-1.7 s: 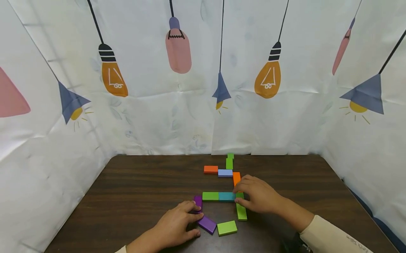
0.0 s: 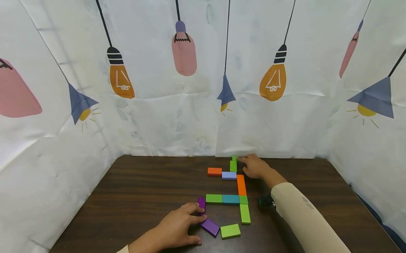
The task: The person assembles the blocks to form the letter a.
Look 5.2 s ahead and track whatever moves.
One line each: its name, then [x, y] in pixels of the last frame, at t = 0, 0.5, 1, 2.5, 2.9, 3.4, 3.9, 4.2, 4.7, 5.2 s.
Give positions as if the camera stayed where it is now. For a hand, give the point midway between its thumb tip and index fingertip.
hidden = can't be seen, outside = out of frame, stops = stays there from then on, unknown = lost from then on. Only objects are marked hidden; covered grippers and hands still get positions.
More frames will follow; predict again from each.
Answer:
small green cube block: [235, 158] [246, 162] [251, 164] [254, 185] [256, 192] [254, 204] [250, 216] [248, 223] [247, 229] [247, 230]
right hand: [235, 164] [242, 167] [247, 168] [252, 191] [253, 199] [251, 211] [247, 224] [245, 230] [245, 238] [243, 240]

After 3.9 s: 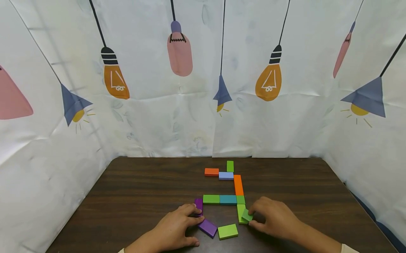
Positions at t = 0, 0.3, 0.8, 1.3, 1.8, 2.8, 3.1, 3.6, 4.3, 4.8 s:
small green cube block: [247, 216] [245, 223] [245, 229] stops
green rectangular block: [230, 167] [230, 167] [230, 167] [230, 167] [230, 167] [230, 167] [230, 167] [229, 167] [238, 165] [245, 166]
right hand: [244, 224] [243, 230] [242, 238] [241, 241] [240, 240] [234, 183] [231, 173] [227, 170] [234, 168] [242, 170]

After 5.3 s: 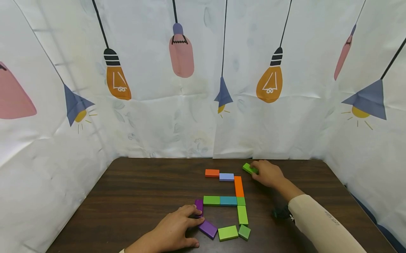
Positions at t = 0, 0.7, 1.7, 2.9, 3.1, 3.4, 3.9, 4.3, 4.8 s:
green rectangular block: [250, 169] [254, 180] [258, 199] [258, 222] [258, 225] [260, 230] [260, 236] [260, 240] hidden
right hand: [247, 173] [252, 185] [256, 206] [257, 231] [257, 235] [258, 241] [259, 246] [259, 250] unknown

